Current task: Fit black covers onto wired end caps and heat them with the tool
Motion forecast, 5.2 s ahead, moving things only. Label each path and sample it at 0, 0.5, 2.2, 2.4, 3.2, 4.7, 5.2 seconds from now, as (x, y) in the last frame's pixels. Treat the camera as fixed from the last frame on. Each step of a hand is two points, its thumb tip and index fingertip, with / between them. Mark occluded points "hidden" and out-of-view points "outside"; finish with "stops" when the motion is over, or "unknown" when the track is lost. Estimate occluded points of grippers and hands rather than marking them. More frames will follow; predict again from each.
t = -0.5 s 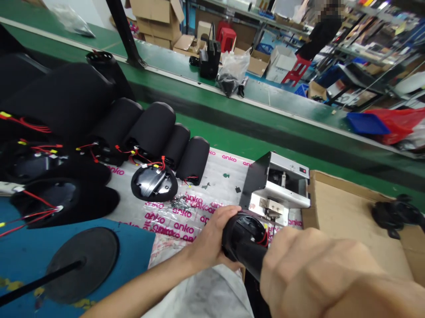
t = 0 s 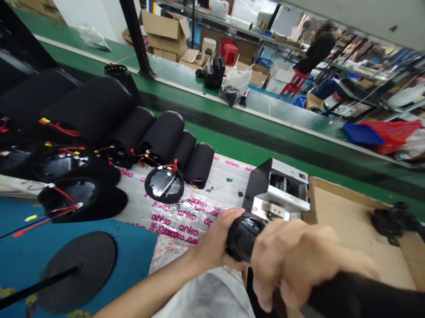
black electric screwdriver: hidden (367, 258) (298, 243) stops
black cylindrical wired speaker body: (244, 237) (258, 186) (268, 131) stops
black cylindrical wired speaker body: (164, 185) (164, 185) (177, 193) (219, 214) (256, 232) (257, 227) (260, 225)
round black cover with strap: (390, 223) (390, 223) (390, 223) (358, 260) (250, 245) (288, 232) (287, 237)
left hand: (252, 268)/(241, 212) (250, 198)/(225, 167) (189, 199)/(167, 173) (218, 230)/(218, 191) (272, 227)/(274, 229) (267, 224)/(275, 227) (268, 223)/(278, 226)

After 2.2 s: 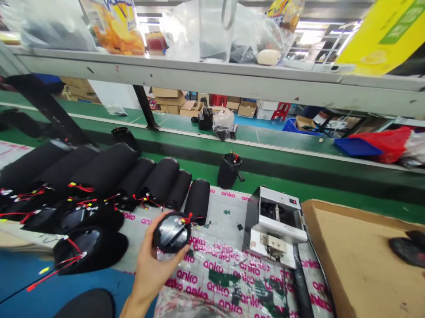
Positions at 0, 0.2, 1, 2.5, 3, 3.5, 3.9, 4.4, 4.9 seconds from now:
black cylindrical wired speaker body: (172, 232) (212, 253) (246, 271) (246, 265) (249, 263) (246, 262) (242, 270) (235, 267) (238, 270)
round black cover with strap: (408, 251) (396, 308) (258, 293) (286, 270) (282, 276) (279, 282) (280, 292) (239, 260) (239, 267)
left hand: (184, 239)/(164, 213) (214, 273)/(209, 227) (262, 264)/(262, 266) (256, 261)/(263, 264) (257, 259)/(265, 262) (258, 261)/(265, 267) (254, 267)/(261, 272) (226, 256)/(237, 238) (226, 242)/(238, 240)

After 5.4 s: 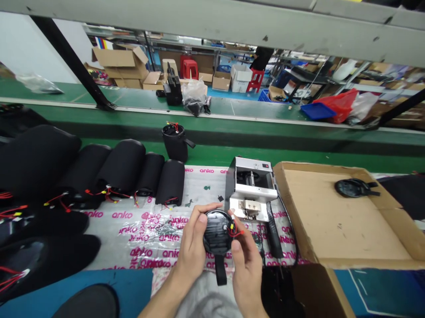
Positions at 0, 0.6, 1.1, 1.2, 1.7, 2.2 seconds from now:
left hand: (202, 212)/(217, 207) (207, 211)/(225, 209) (210, 258)/(218, 208) (211, 256)/(221, 208) (215, 255)/(224, 208) (216, 224)/(221, 211)
right hand: (232, 240)/(233, 220) (233, 255)/(235, 221) (236, 253)/(238, 220) (226, 256)/(231, 218) (228, 249)/(231, 217) (240, 241)/(237, 215)

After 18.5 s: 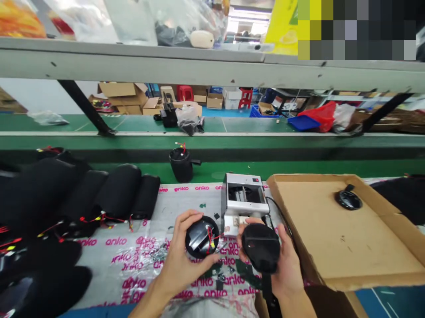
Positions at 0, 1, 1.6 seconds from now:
black cylindrical wired speaker body: (202, 237) (208, 241) (207, 230)
round black cover with strap: (260, 246) (239, 257) (240, 261)
left hand: (212, 250)/(201, 218) (216, 239)/(209, 240) (224, 241)/(225, 244)
right hand: (274, 221)/(248, 222) (253, 245)/(233, 231) (252, 249)/(233, 234)

